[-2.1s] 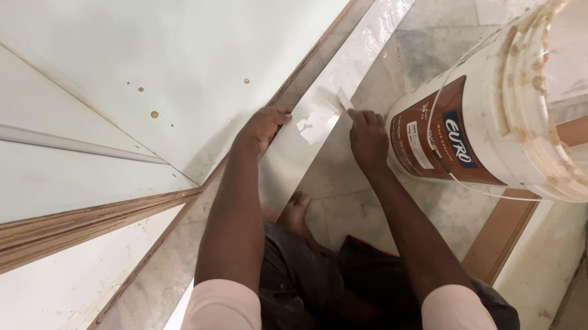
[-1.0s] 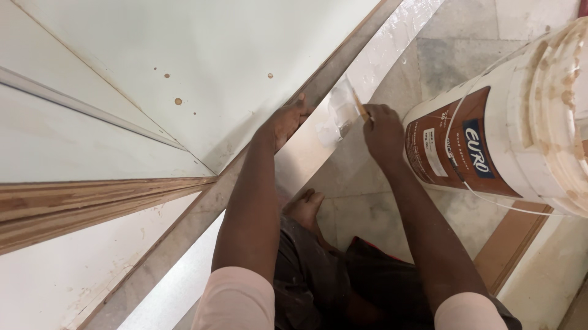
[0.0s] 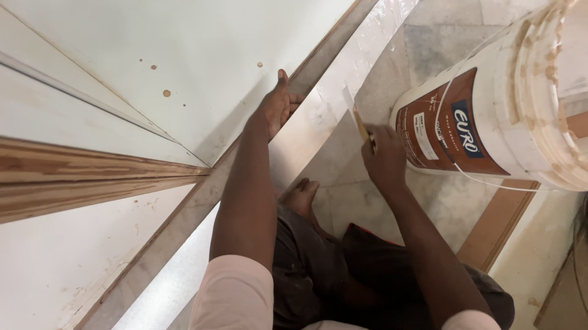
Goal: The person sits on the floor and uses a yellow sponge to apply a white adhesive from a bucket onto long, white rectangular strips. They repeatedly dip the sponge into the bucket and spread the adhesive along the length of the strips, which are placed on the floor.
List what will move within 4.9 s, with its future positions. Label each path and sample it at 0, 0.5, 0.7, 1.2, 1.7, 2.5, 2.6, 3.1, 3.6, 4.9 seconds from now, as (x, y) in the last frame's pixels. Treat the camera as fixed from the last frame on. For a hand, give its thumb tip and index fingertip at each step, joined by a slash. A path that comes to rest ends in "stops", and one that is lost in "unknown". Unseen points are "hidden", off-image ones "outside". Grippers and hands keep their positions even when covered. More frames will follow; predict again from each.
long white laminate strip: (308, 128) (307, 138) (310, 138) (306, 135) (310, 133) (311, 131) (312, 131) (311, 130) (319, 121) (320, 116)
flat golden-yellow glue spreader: (361, 126) (327, 111) (331, 106) (341, 128) (359, 136) (337, 128) (336, 137) (348, 147) (316, 128) (342, 145)
left hand: (278, 70)/(303, 99) (272, 71)/(309, 100) (275, 72)/(309, 101) (270, 68)/(308, 99) (289, 89)/(299, 114) (278, 114)/(296, 127) (277, 113)/(297, 127) (268, 110)/(289, 127) (268, 112)/(287, 125) (264, 115)/(286, 131)
right hand: (367, 143)/(364, 130) (340, 127)/(337, 113) (342, 125)/(338, 111) (350, 153)/(346, 137) (365, 155)/(364, 141) (343, 147)/(340, 133) (344, 153)/(340, 139) (353, 164)/(351, 148) (328, 150)/(323, 134) (351, 168)/(347, 151)

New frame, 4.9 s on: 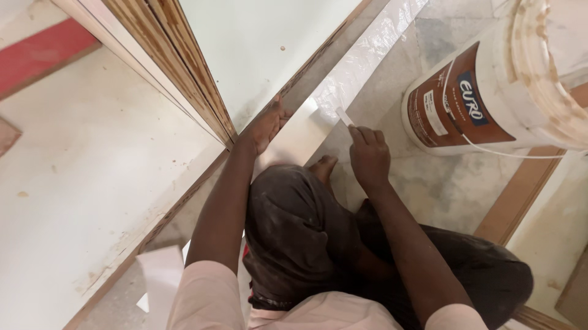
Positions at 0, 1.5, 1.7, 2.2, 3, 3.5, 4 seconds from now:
flat golden-yellow glue spreader: (347, 121) (348, 124) (308, 117) (354, 143) (532, 233) outside (489, 116)
white Euro adhesive bucket: (501, 84) (501, 84) (501, 84) (501, 84) (546, 86) (550, 97) (546, 153)
left hand: (275, 95)/(294, 114) (267, 94)/(297, 112) (265, 95)/(294, 112) (273, 107)/(281, 117) (531, 19)/(499, 13) (513, 66)/(502, 38) (488, 156)/(485, 105)
right hand: (356, 144)/(352, 127) (353, 131)/(351, 120) (331, 139)/(326, 125) (362, 143)/(363, 135) (521, 256)/(531, 227) outside (506, 127)/(505, 126)

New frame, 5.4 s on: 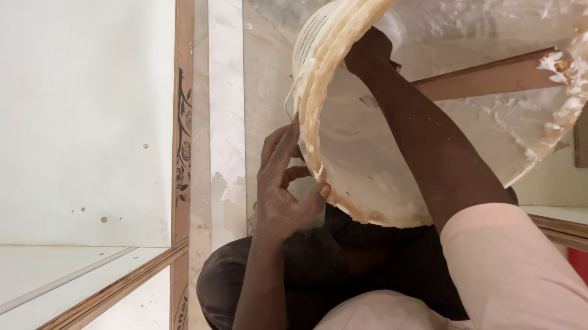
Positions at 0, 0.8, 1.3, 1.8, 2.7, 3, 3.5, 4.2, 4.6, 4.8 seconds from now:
long white laminate strip: (227, 138) (227, 138) (227, 138) (227, 138) (227, 138) (227, 138) (227, 138) (227, 138) (187, 173) (179, 178)
flat golden-yellow glue spreader: (393, 64) (377, 82) (414, 55) (425, 11) outside outside (264, 128) (220, 216) (222, 214) (216, 212)
white Euro adhesive bucket: (432, 101) (439, 78) (420, 29) outside (318, 15) stops
left hand: (333, 183)/(298, 117) (346, 186)/(314, 117) (318, 104)/(281, 42) (263, 26)/(237, 4) (192, 170)/(206, 158) (184, 194)/(199, 181) (189, 255)/(181, 241) (202, 256)/(176, 250) (197, 257)/(187, 248) (172, 256)/(177, 247)
right hand: (352, 46)/(354, 39) (344, 58)/(341, 57) (413, 38)/(401, 37) (429, 5)/outside outside outside (240, 110)/(239, 110) (218, 215)/(205, 199) (218, 217)/(207, 198) (214, 215)/(202, 195)

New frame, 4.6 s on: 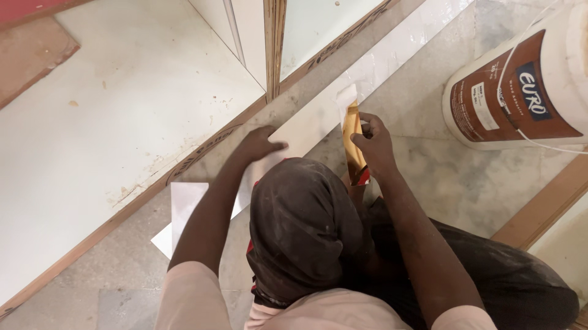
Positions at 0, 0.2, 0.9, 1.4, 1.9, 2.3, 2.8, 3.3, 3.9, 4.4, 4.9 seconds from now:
long white laminate strip: (354, 84) (353, 82) (365, 74) (369, 104) (342, 122) (346, 124) (357, 113) (368, 108) (378, 105) (389, 93) (395, 92)
flat golden-yellow glue spreader: (354, 138) (360, 131) (395, 119) (397, 114) (386, 121) (377, 118) (371, 140) (385, 171) (442, 138) (393, 114) (407, 93)
left hand: (286, 145)/(276, 131) (283, 124)/(281, 122) (289, 91)/(286, 94) (314, 120)/(315, 125) (322, 94)/(331, 107) (342, 95)/(342, 105) (341, 92)/(345, 106) (346, 95)/(350, 107) (358, 91)/(371, 100) (359, 88)/(370, 95) (360, 88)/(371, 95)
right hand: (352, 135)/(356, 115) (361, 131)/(364, 109) (396, 120)/(400, 94) (399, 131)/(396, 106) (388, 137)/(383, 113) (379, 138)/(376, 111) (385, 170)/(370, 145) (386, 163)/(372, 157) (444, 141)/(435, 118) (405, 133)/(400, 112) (421, 114)/(413, 91)

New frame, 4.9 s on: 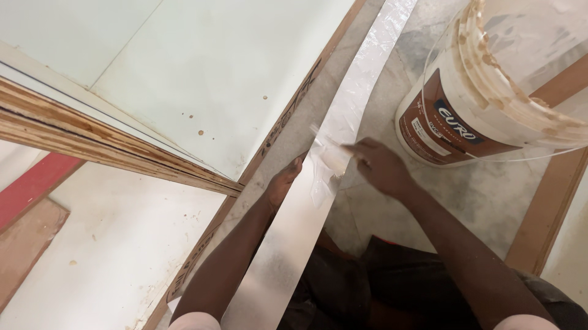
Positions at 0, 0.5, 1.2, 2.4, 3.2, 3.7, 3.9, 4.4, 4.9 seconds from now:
long white laminate strip: (326, 156) (325, 159) (328, 159) (320, 170) (315, 177) (315, 175) (319, 169) (315, 178) (322, 184)
flat golden-yellow glue spreader: (342, 148) (349, 144) (360, 158) (372, 173) (338, 210) (324, 187) (332, 169) (331, 197) (350, 157)
left hand: (299, 158)/(317, 156) (296, 157)/(315, 152) (299, 156)/(315, 152) (288, 159)/(319, 166) (275, 161)/(315, 166) (272, 165)/(313, 167) (268, 174)/(314, 176) (261, 172)/(313, 174) (261, 184)/(308, 181)
right hand: (362, 162)/(347, 145) (362, 162)/(351, 145) (372, 176)/(359, 158) (382, 191)/(375, 177) (367, 230)/(347, 210) (346, 202)/(332, 183) (346, 187)/(333, 168) (351, 219)/(336, 198) (367, 172)/(356, 159)

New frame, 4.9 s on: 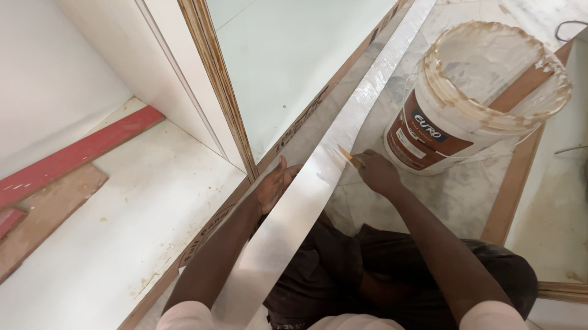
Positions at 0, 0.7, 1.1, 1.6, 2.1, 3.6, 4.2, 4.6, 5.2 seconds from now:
long white laminate strip: (326, 163) (317, 166) (316, 170) (314, 167) (310, 177) (304, 188) (291, 170) (289, 174) (290, 167)
flat golden-yellow glue spreader: (347, 155) (334, 189) (334, 177) (312, 166) (325, 197) (345, 191) (323, 167) (317, 166) (342, 173)
left hand: (281, 153)/(314, 166) (272, 149)/(307, 166) (275, 149)/(310, 165) (271, 150)/(309, 165) (267, 163)/(294, 172) (298, 226)/(259, 196) (277, 219)/(262, 195) (277, 221)/(246, 190) (270, 213)/(233, 180)
right hand: (361, 167)/(352, 158) (356, 209)/(341, 191) (349, 190)/(339, 176) (328, 184)/(318, 169) (342, 212)/(330, 195) (347, 189)/(343, 176) (329, 170)/(322, 162) (323, 168)/(315, 157) (353, 189)/(341, 173)

